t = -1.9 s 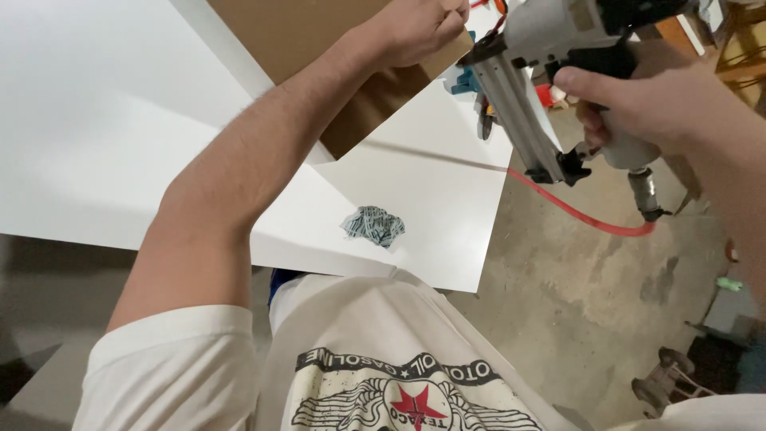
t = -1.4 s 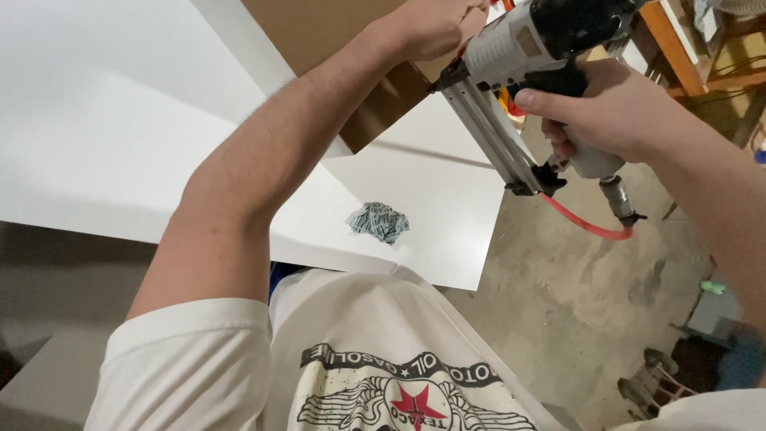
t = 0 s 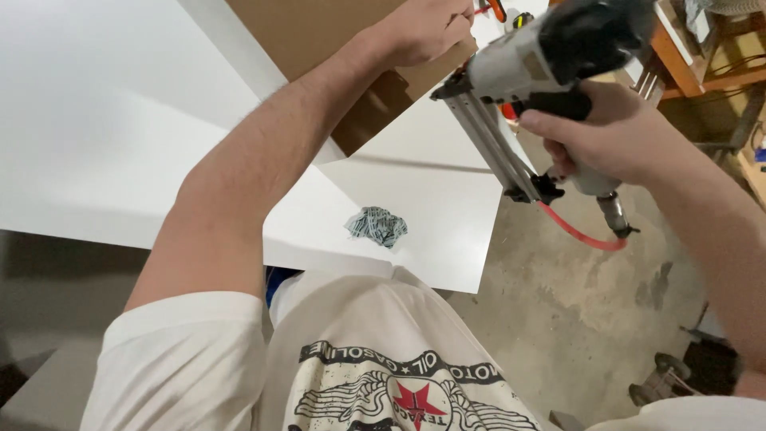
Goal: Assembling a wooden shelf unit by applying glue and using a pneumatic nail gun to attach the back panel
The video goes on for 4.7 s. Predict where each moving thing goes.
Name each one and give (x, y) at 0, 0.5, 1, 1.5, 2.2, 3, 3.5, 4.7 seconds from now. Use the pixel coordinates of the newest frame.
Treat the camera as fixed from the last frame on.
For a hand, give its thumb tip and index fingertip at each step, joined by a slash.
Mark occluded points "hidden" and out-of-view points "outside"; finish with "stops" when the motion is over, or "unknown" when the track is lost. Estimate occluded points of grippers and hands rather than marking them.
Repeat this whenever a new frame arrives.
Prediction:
gray and black pneumatic nail gun: (545, 102) (673, 186) (740, 129) outside outside outside outside outside
red air hose: (574, 233) (615, 277) (699, 197) (754, 44) outside outside outside outside
left hand: (461, 18)/(452, 33) (484, 25)/(479, 35) (476, 221)/(472, 227) (494, 153)/(476, 136) (455, 27)/(470, 9) (457, 26)/outside (458, 25)/outside (452, 32)/outside
right hand: (524, 122)/(547, 141) (650, 195)/(667, 213) (721, 149)/(726, 146) outside outside outside outside outside

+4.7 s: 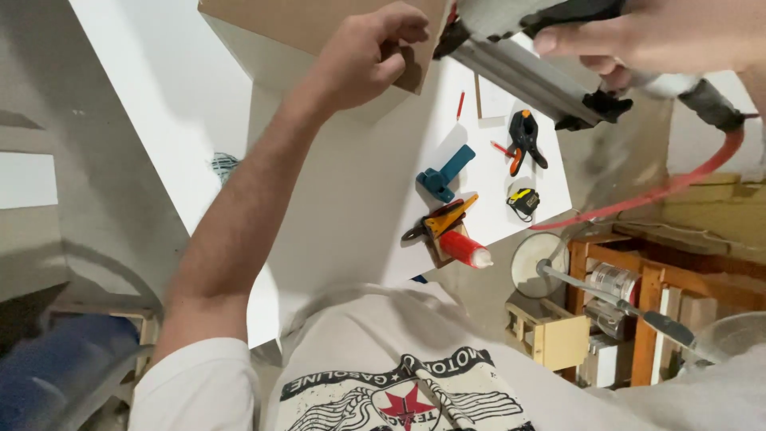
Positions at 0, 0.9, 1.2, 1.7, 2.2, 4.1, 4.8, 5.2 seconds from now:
gray and black pneumatic nail gun: (553, 36) outside outside outside outside (735, 375) outside outside
blue-gray striped rag: (224, 166) (224, 166) (224, 166) (224, 166) (224, 166) (305, 239) (603, 314) (615, 155)
red air hose: (658, 192) (417, 100) (410, 92) (401, 87) (410, 80) (543, 370) (661, 372) (734, 190)
left hand: (395, 54)/(424, 27) (313, 53)/(300, 19) (316, 57)/(304, 23) (319, 61)/(310, 41) (315, 62)/(305, 39) (298, 239)/(289, 245) (588, 308)/(580, 307) (603, 159)/(597, 155)
right hand: (537, 43)/(623, 58) outside outside outside outside (756, 416)/(714, 426) outside outside

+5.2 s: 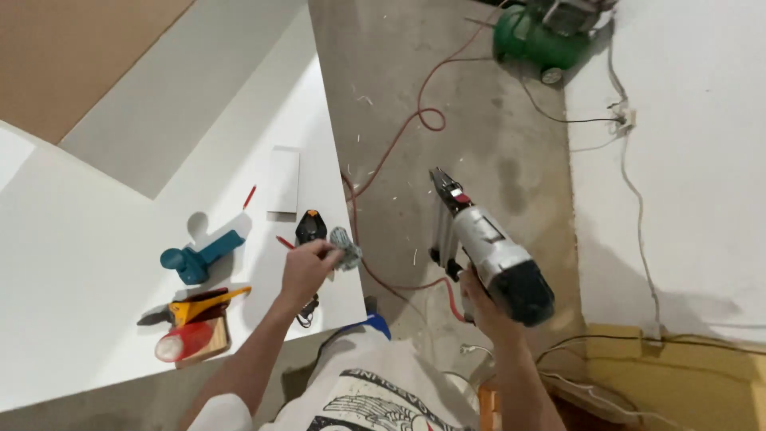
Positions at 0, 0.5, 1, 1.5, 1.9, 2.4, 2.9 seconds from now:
gray and black pneumatic nail gun: (481, 251) (541, 84) outside outside outside outside outside
blue-gray striped rag: (345, 249) (393, 133) (409, 20) (304, 15) outside stops
red air hose: (413, 287) (449, 104) (497, 4) outside outside outside outside
left hand: (342, 253)/(339, 249) (382, 146)/(378, 137) (401, 32)/(393, 31) (318, 23)/(309, 51) outside/(371, 12) outside outside
right hand: (467, 266)/(469, 297) (532, 95)/(529, 122) outside outside outside outside outside

